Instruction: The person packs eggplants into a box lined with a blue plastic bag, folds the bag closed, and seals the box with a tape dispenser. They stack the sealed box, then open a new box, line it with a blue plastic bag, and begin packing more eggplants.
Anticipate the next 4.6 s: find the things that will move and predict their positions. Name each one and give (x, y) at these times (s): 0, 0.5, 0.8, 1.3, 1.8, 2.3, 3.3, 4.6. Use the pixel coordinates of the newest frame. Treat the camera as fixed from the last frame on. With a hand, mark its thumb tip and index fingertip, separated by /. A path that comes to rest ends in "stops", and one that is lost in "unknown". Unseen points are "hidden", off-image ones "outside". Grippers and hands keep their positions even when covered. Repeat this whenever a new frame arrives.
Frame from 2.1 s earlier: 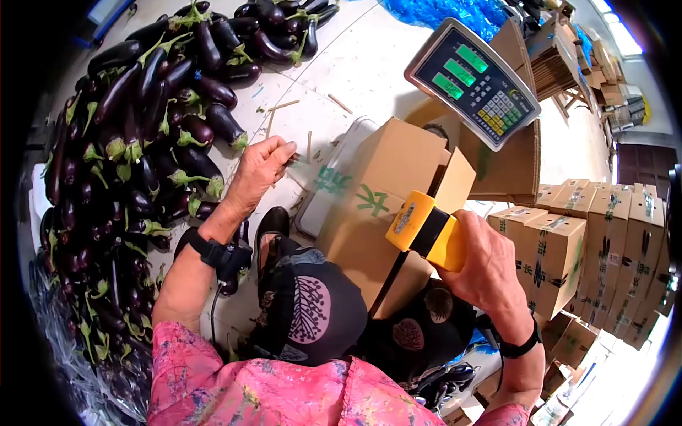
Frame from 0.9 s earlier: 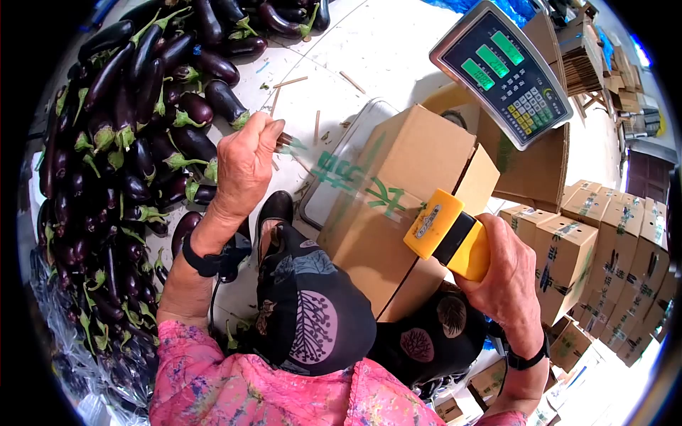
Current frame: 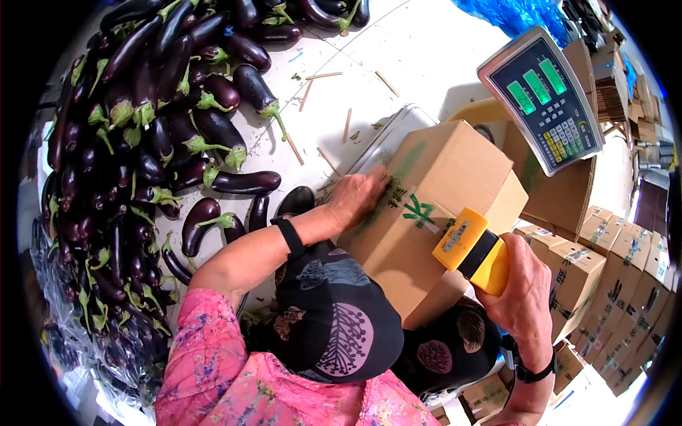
cardboard box of eggplants with green-printed tape: (432, 213) (435, 212) (445, 213) (480, 244) (472, 268) (477, 264) (474, 240) (445, 214)
yellow tape dispenser: (472, 251) (472, 252) (471, 252) (470, 251) (467, 248) (501, 283) (499, 285) (474, 262)
left hand: (380, 184)/(377, 177) (385, 169)/(385, 161) (393, 150)/(396, 141) (496, 192)/(516, 161) (493, 187)/(509, 162) (495, 186)/(512, 166) (429, 184)/(435, 186) (403, 129)/(387, 112)
right hand: (480, 281)/(500, 244) (481, 282)/(499, 244) (483, 282)/(503, 247) (487, 278)/(506, 257) (479, 276)/(503, 249) (501, 303)/(521, 284) (499, 300)/(522, 280) (475, 286)/(496, 270)

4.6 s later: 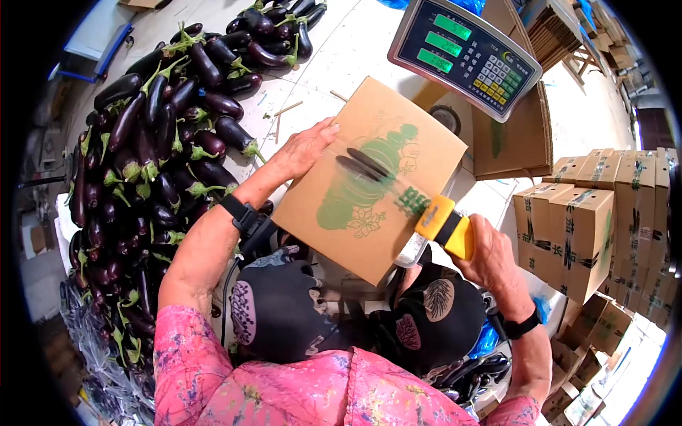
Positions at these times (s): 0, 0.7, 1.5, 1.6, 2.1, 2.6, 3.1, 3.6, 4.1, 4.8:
cardboard box of eggplants with green-printed tape: (370, 179) (386, 192) (353, 189) (355, 191) (356, 167) (346, 166) (390, 183) (419, 218) (344, 216) (372, 208)
yellow tape dispenser: (445, 226) (453, 240) (356, 148) (368, 159) (443, 219) (442, 228) (476, 218) (508, 199) (434, 180) (499, 247)
left hand: (334, 128)/(330, 121) (351, 134)/(368, 143) (340, 116)/(343, 117) (340, 115)/(340, 118) (337, 114)/(335, 120) (332, 110)/(330, 119) (388, 158)/(373, 104) (414, 242)/(451, 217) (304, 207)/(318, 213) (314, 126)/(338, 132)
right hand: (454, 250)/(471, 228) (452, 253)/(465, 228) (392, 178)/(402, 152) (393, 189)/(413, 155) (440, 241)/(460, 220) (452, 244)/(463, 235) (471, 227)/(487, 212) (509, 198)/(507, 181) (436, 172)/(424, 162) (514, 246)/(488, 229)

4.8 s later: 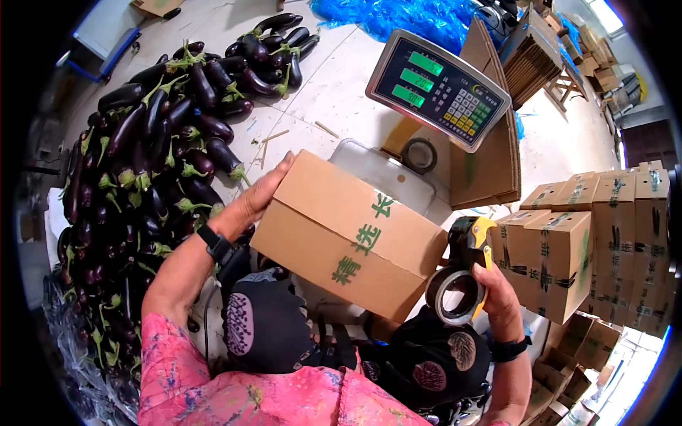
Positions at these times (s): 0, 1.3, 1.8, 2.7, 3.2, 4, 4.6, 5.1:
cardboard box of eggplants with green-printed tape: (346, 234) (385, 213) (354, 221) (354, 221) (354, 221) (358, 218) (358, 219) (331, 226)
yellow tape dispenser: (464, 268) (373, 260) (392, 223) (390, 216) (360, 203) (360, 200) (368, 205) (343, 200)
left hand: (294, 154)/(317, 162) (393, 180)/(378, 166) (341, 136)/(354, 150) (273, 132)/(273, 142) (256, 130)/(256, 141) (321, 179)/(317, 176) (328, 161)/(334, 158) (344, 154)/(342, 132)
right hand: (476, 267)/(454, 252) (363, 279)/(369, 245) (372, 264)/(395, 202) (372, 248)/(403, 207) (349, 231)/(371, 189) (348, 218)/(360, 185) (352, 220)/(362, 179) (360, 222)/(368, 190)

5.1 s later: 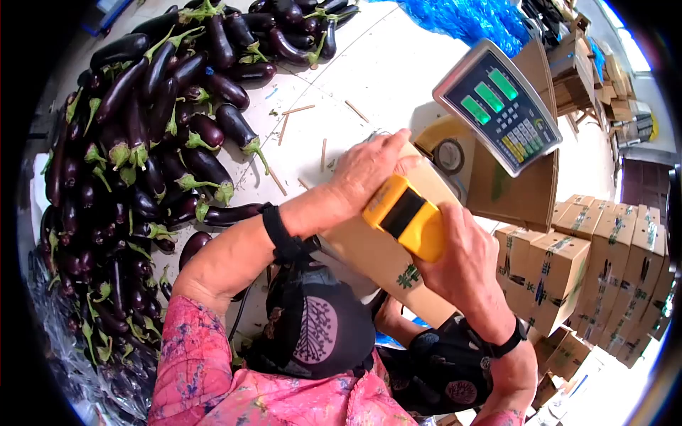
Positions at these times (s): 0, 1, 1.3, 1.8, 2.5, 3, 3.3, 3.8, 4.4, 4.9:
cardboard box of eggplants with green-printed tape: (384, 240) (424, 245) (430, 249) (423, 249) (413, 237) (446, 261) (430, 257) (425, 251) (395, 243) (481, 308)
yellow tape dispenser: (405, 216) (460, 294) (444, 288) (434, 288) (430, 282) (454, 304) stops
left hand: (410, 162)/(406, 134) (408, 148)/(395, 131) (415, 149)/(400, 136) (412, 146)/(392, 137) (405, 140)/(388, 136) (426, 189)/(431, 146) (457, 245)/(483, 218) (404, 158)/(412, 148) (418, 180)/(421, 187) (504, 260)/(496, 259)
right hand: (423, 246)/(442, 216) (473, 315)/(491, 299) (452, 297)/(470, 286) (449, 309)/(462, 300) (434, 288)/(445, 278) (490, 266)/(516, 252) (453, 255)/(481, 228) (507, 262)/(493, 243) (453, 254)/(430, 243) (529, 339)/(516, 320)

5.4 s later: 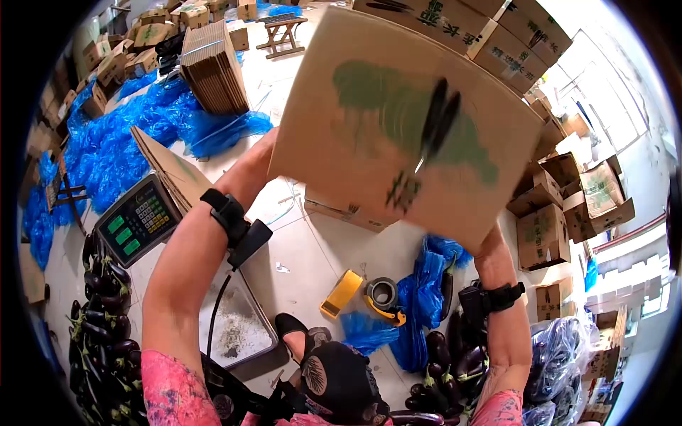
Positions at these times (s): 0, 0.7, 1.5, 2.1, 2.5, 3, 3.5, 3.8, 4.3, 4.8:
cardboard box of eggplants with green-printed tape: (405, 128) (384, 114) stops
empty foldable cardboard box: (176, 173) (176, 173) (176, 173) (176, 173) (176, 173) (176, 173) (176, 173) (176, 173) (144, 193) (163, 183)
short stack of taped cardboard boxes: (350, 211) (350, 211) (334, 190) (339, 189) (339, 185) (346, 178) stops
left hand: (314, 121)/(328, 128) (315, 173)/(308, 151) (339, 214)/(314, 194) (339, 215)/(316, 199) (339, 200)/(311, 179) (324, 180)/(304, 157) (316, 181)/(298, 162) (282, 224)/(278, 206) (184, 201)/(189, 205) (178, 201)/(174, 205)
right hand: (482, 184)/(451, 181) (418, 204)/(424, 194) (406, 213)/(408, 201) (406, 211)/(413, 198) (395, 209)/(406, 198) (378, 197)/(390, 194) (375, 197)/(385, 197) (316, 221)/(319, 226) (205, 221)/(207, 193) (220, 192)/(236, 191)

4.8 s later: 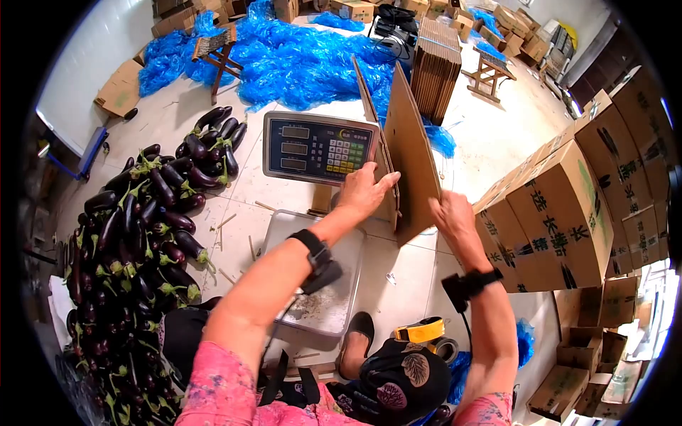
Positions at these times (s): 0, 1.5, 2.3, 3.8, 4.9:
empty foldable cardboard box: (410, 154) (283, 289) (293, 276) (286, 268) (281, 269)
left hand: (393, 173)/(376, 169) (144, 212)/(160, 162) (166, 234)/(170, 199) (194, 230)/(199, 216) (195, 238)/(186, 239)
right hand: (432, 198)/(440, 206) (301, 401)/(316, 389) (347, 296)/(348, 290) (252, 314)/(264, 263) (267, 292)/(277, 250)

